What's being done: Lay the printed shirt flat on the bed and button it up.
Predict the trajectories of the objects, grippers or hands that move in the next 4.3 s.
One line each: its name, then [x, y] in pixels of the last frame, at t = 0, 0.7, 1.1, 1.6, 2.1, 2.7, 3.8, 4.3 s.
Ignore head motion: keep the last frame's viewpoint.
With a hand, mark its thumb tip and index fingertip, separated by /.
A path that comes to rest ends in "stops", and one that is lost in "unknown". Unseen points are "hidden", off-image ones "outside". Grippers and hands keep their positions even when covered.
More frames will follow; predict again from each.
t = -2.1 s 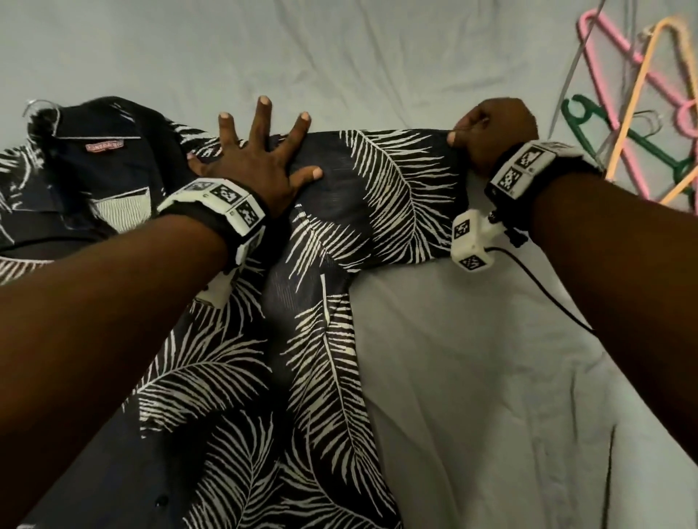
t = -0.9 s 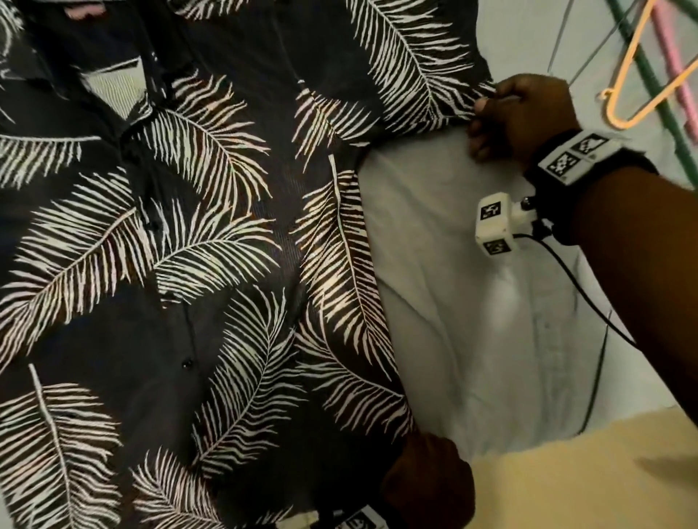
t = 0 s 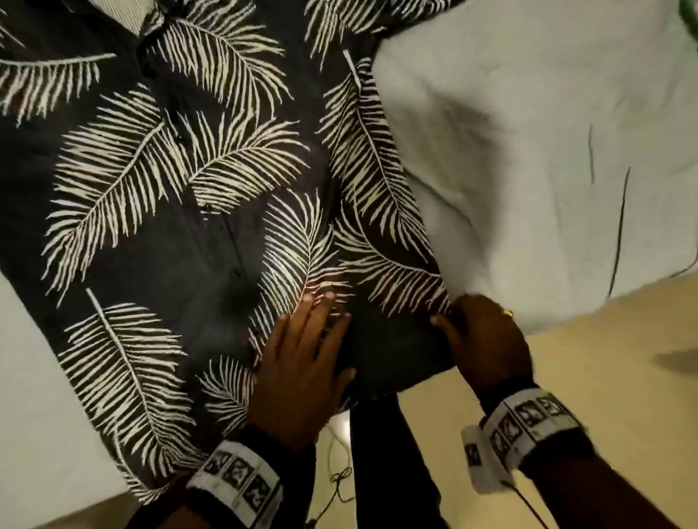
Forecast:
left hand: [350, 373]/[343, 318] [322, 377]/[274, 311] [315, 393]/[269, 316] [260, 268]/[226, 203] [242, 211]/[214, 148] [250, 212]/[226, 148] [6, 390]/[6, 348] outside
right hand: [432, 314]/[451, 321] [463, 335]/[478, 305] [419, 337]/[460, 302] [390, 285]/[426, 246] [353, 191]/[382, 146] [349, 147]/[375, 97] [82, 249]/[63, 183] [36, 215]/[10, 146]

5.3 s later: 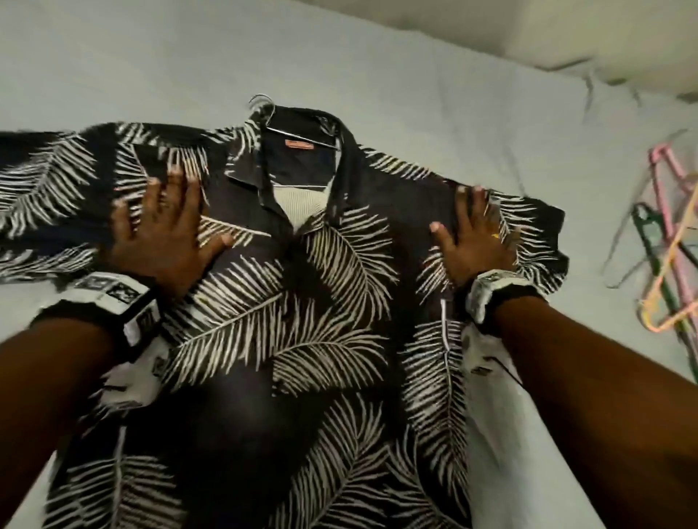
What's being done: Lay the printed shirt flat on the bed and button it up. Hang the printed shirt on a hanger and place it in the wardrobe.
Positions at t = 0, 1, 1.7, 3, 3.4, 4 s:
black shirt with white leaf print: [284, 344] [286, 324] [284, 312] hidden hidden hidden
silver metal hanger: [273, 125] [269, 123] [310, 79] hidden hidden hidden
right hand: [437, 227]/[461, 194] [288, 132]/[298, 122] [326, 91]/[329, 91] unknown

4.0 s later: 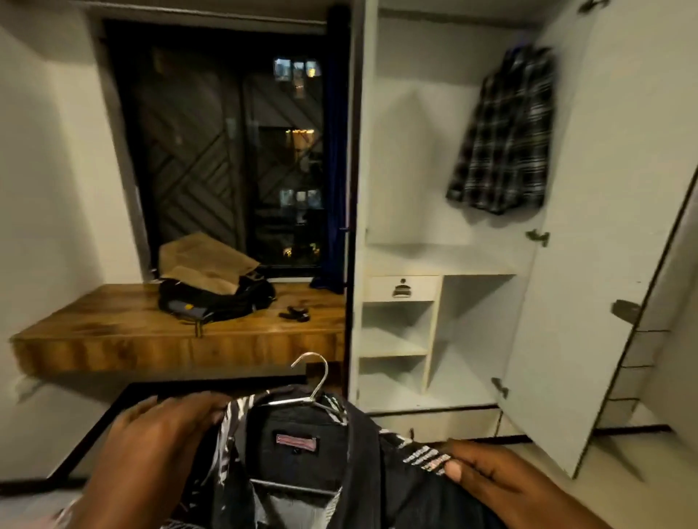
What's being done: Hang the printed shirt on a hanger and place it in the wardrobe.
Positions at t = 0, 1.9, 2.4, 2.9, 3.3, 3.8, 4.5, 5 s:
black shirt with white leaf print: [349, 491] [476, 161] [469, 128] [471, 124] [471, 125] [478, 115] [478, 124] [481, 133]
silver metal hanger: [312, 397] [498, 97] [486, 55] [484, 52] [488, 51] [493, 42] [492, 53] [479, 99]
right hand: [439, 456]/[415, 448] [536, 108]/[532, 120] [519, 53]/[521, 55] [515, 46]/[519, 47] [522, 44]/[527, 43] [524, 39]/[526, 40] [524, 49]/[533, 49] [499, 119]/[500, 122]

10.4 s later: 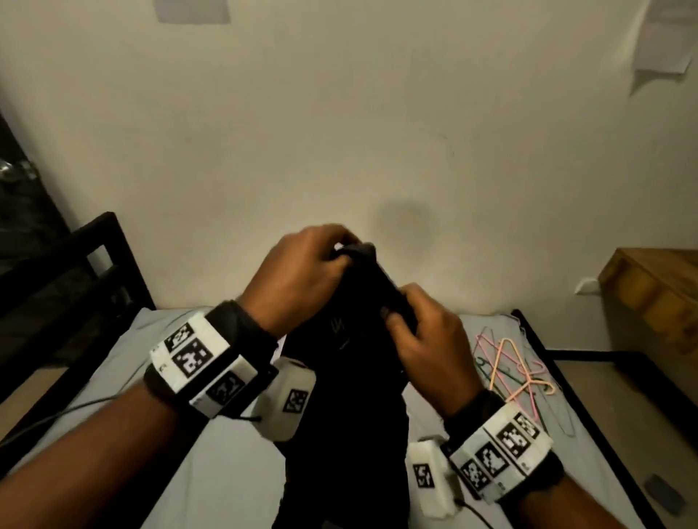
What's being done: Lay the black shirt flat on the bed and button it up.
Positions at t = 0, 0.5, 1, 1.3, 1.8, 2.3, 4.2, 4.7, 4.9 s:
plain black long-sleeved shirt: [349, 404] [363, 390] [339, 372] [332, 353] [295, 388] [296, 366] [316, 336] [295, 316] [273, 316]
left hand: [356, 255]/[368, 250] [281, 357]/[265, 366] [269, 272]/[248, 273] [247, 248]/[239, 261] [276, 309]/[289, 274] [250, 331]/[248, 302] unknown
right hand: [382, 312]/[391, 316] [429, 234]/[423, 230] [449, 244]/[453, 250] [431, 260]/[435, 265] [311, 273]/[302, 273] [302, 242]/[287, 246] [303, 267]/[285, 262] [321, 254]/[322, 248] [306, 271]/[308, 249]

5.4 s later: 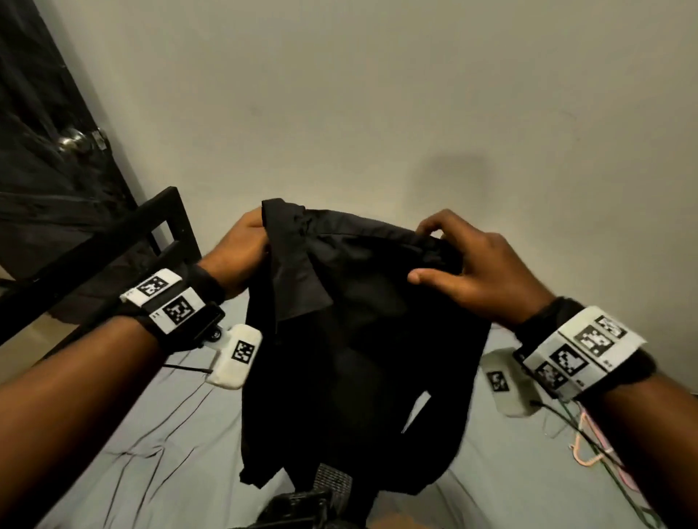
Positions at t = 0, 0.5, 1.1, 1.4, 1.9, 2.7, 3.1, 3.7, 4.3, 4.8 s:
plain black long-sleeved shirt: [360, 344] [373, 309] [394, 294] [409, 311] [440, 337] [423, 500] outside [396, 508] [383, 413] [383, 408]
left hand: [292, 223]/[303, 223] [242, 209]/[248, 202] [265, 211]/[272, 209] [283, 231]/[291, 223] [294, 252]/[302, 247] [202, 420]/[212, 424] outside [262, 393]/[266, 391] [326, 325]/[321, 324] [367, 365]/[361, 353]
right hand: [412, 269]/[421, 243] [581, 201]/[562, 191] [579, 219]/[563, 219] [572, 244]/[585, 237] [594, 255]/[576, 244] [665, 433]/[655, 440] outside [543, 420]/[535, 423] [447, 334]/[455, 335] [412, 352]/[417, 343]

